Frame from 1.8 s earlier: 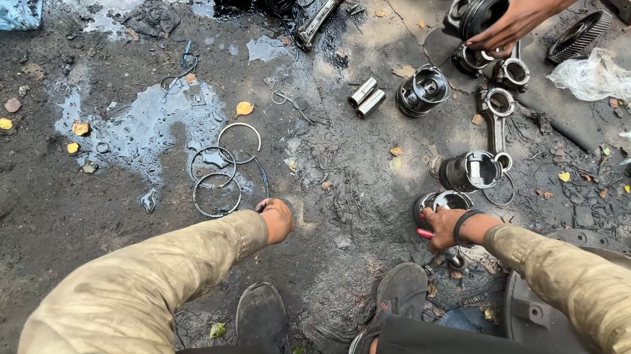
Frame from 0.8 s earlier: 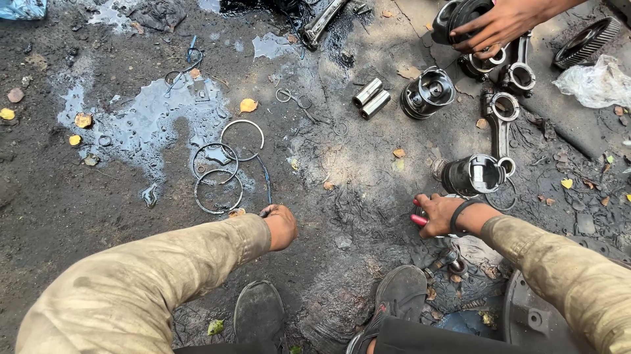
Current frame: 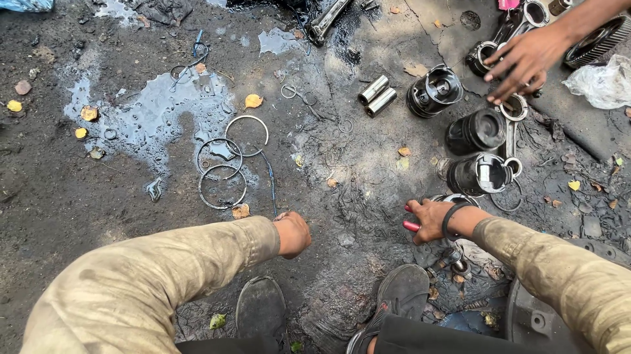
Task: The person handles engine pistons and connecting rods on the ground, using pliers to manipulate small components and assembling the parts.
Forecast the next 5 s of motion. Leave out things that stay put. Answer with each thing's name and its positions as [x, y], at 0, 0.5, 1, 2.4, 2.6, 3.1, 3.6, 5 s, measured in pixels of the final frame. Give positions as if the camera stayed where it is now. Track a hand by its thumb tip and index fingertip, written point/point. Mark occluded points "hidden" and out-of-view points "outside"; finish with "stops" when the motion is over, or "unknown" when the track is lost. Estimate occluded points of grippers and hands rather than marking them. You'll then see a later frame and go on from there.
red-handled pliers: [410, 222] [384, 204] [317, 194] [304, 258] [298, 259] [287, 268] [279, 266] [310, 168]
dark metal piston: [434, 91] [434, 91] [434, 91] [356, 183] [361, 179] [353, 191] [353, 167] [368, 153]
left hand: [285, 248]/[286, 242] [349, 251]/[332, 202] [330, 221]/[311, 184] [286, 273]/[292, 233] [283, 274]/[285, 229] [266, 283]/[274, 238] [259, 278]/[267, 242] [303, 176]/[290, 142]
right hand: [417, 244]/[409, 202] [364, 208]/[380, 182] [326, 165]/[321, 167] [369, 179]/[378, 171] [373, 173]/[378, 159] [365, 188]/[373, 178] [368, 184]/[374, 168] [312, 183]/[300, 126]

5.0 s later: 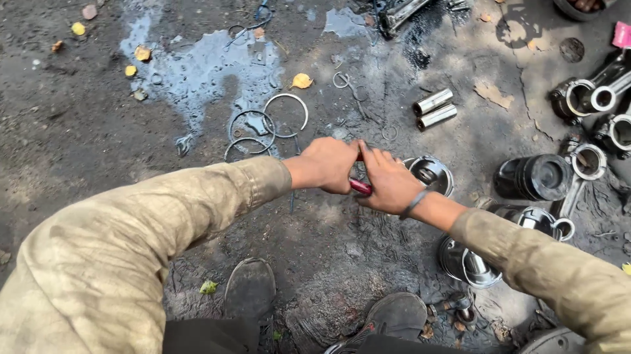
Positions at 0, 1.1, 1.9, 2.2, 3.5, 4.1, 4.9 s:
red-handled pliers: [359, 184] [415, 84] [423, 88] [423, 97] [440, 147] [389, 163] [379, 171]
piston with connecting rod attached: hidden outside outside [405, 6] [355, 194] [312, 199] [323, 164]
left hand: [350, 190]/[347, 151] outside [326, 31]/outside [326, 82]/[345, 48] [352, 229]/[366, 183] [351, 235]/[324, 184] [342, 210]/[326, 173]
right hand: [356, 199]/[363, 139] [413, 102]/[441, 86] [420, 109]/[452, 96] [419, 116]/[451, 105] [433, 175]/[461, 144] [404, 183]/[418, 150] [405, 187]/[410, 149]

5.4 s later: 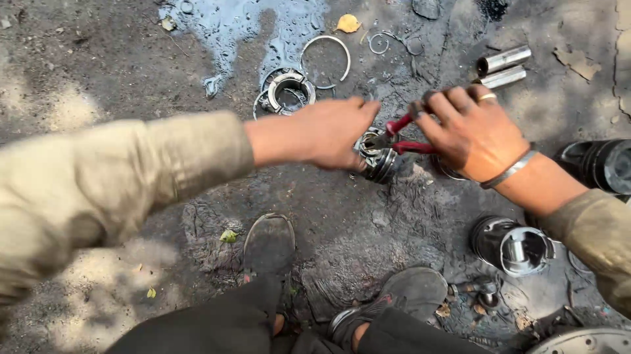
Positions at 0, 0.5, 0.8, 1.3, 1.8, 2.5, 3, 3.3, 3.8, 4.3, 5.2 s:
red-handled pliers: [398, 139] [404, 113] [420, 79] [423, 153] [449, 144] [387, 156] [385, 154] [383, 156] [376, 158] [373, 160] [465, 145]
piston with connecting rod attached: [363, 148] [376, 155] [376, 155] [376, 155] [380, 151] [355, 146] [351, 143] [351, 146] [345, 147] [341, 146] [342, 155]
left hand: [359, 168]/[372, 107] [425, 82]/[409, 98] [451, 27]/[444, 46] [402, 159]/[402, 155] [359, 186]/[393, 126] [351, 195]/[368, 129] [348, 197]/[368, 128] [349, 195]/[367, 127] [348, 193]/[366, 128] [346, 193]/[372, 139] [351, 190]/[365, 124]
right hand: [430, 137]/[419, 104] [421, 158]/[443, 53] [569, 32]/outside [486, 116]/[449, 82] [533, 121]/[494, 87] [427, 154]/[396, 122] [434, 154]/[402, 124] [426, 157]/[401, 124] [396, 169]/[379, 136] [357, 172]/[354, 143] [532, 129]/[517, 118]

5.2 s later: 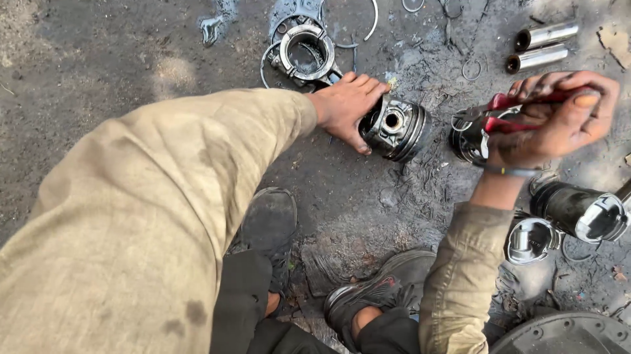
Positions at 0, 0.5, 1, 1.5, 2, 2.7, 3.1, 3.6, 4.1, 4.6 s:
red-handled pliers: [503, 115] [470, 143] [472, 143] [480, 142] [531, 159] [466, 267] [459, 266] [465, 271] [564, 246] [439, 222]
piston with connecting rod attached: [373, 114] [374, 114] [374, 110] [373, 110] [371, 117] [300, 197] [302, 186] [314, 190] [345, 162] [332, 188]
small metal circlip: [460, 122] [441, 158] [448, 161] [446, 159] [442, 171] stops
left hand: [362, 155]/[384, 83] [362, 154]/[383, 83] [364, 154]/[384, 80] [362, 155]/[384, 79] [372, 151]/[381, 92] [279, 192]/[305, 152] [268, 171]/[279, 165] [281, 180]/[289, 174] [315, 161]/[318, 154] [301, 193]/[301, 181]
right hand: [590, 101]/[570, 87] [505, 120]/[498, 114] [492, 125]/[495, 108] [515, 132]/[534, 94] [523, 176]/[520, 115] [448, 291]/[426, 221] [439, 284]/[421, 222] [441, 282]/[423, 216] [571, 241]/[595, 197] [506, 223]/[496, 220]

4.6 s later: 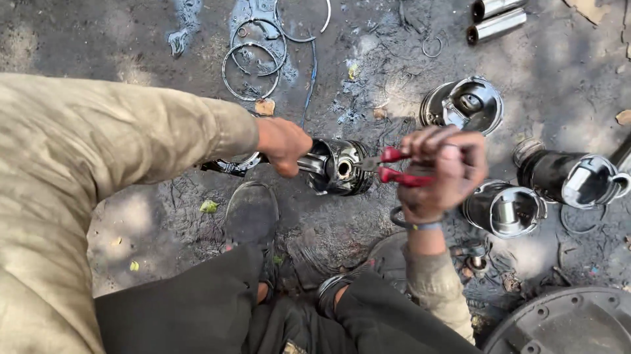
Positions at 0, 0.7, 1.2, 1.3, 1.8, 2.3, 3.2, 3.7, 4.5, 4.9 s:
red-handled pliers: [395, 166] [387, 137] [390, 109] [398, 107] [398, 121] [396, 112] [384, 116] [378, 112] [477, 85] [472, 94]
piston with connecting rod attached: [315, 164] [325, 164] [331, 155] [331, 153] [334, 153] [331, 148] [324, 149] [320, 143] [326, 153] [322, 154]
left hand: [285, 171]/[285, 161] [304, 179]/[295, 171] [320, 174]/[308, 165] [319, 171]/[310, 160] [316, 172]/[312, 161] [310, 172]/[304, 161] [296, 170]/[290, 162] [293, 165]/[285, 157] [303, 170]/[298, 161] [295, 174]/[291, 165]
right hand: [451, 154]/[446, 155] [426, 85]/[428, 96] [427, 47]/[426, 57] [447, 48]/[443, 59] [444, 75]/[443, 84] [431, 77]/[430, 86] [439, 68]/[433, 74] [397, 64]/[405, 73] [554, 49]/[540, 57] [519, 65]/[505, 59]

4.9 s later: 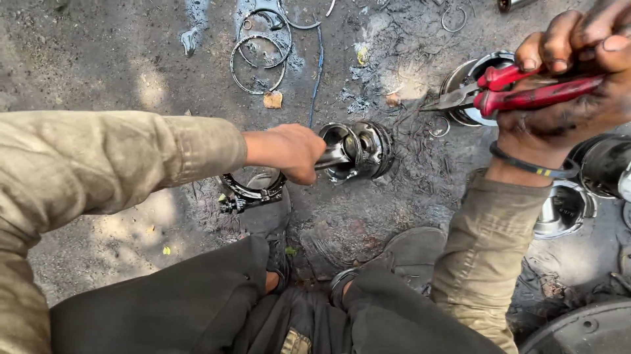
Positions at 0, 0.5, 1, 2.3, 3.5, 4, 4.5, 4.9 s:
red-handled pliers: [498, 91] [449, 109] [388, 139] [420, 123] [487, 100] [503, 96] [491, 120] [436, 201]
left hand: [303, 177]/[301, 167] [303, 181]/[300, 169] [301, 180]/[301, 168] [301, 178]/[299, 168] [307, 184]/[303, 172] [308, 180]/[305, 170] [310, 179]/[310, 165] [338, 176]/[338, 160]
right hand: [556, 56]/[540, 49] [493, 71]/[488, 77] [409, 104]/[423, 106] [433, 94]/[449, 89] [472, 70]/[488, 67] [523, 68]/[528, 65] [552, 80]/[569, 77] [417, 186]/[461, 160]

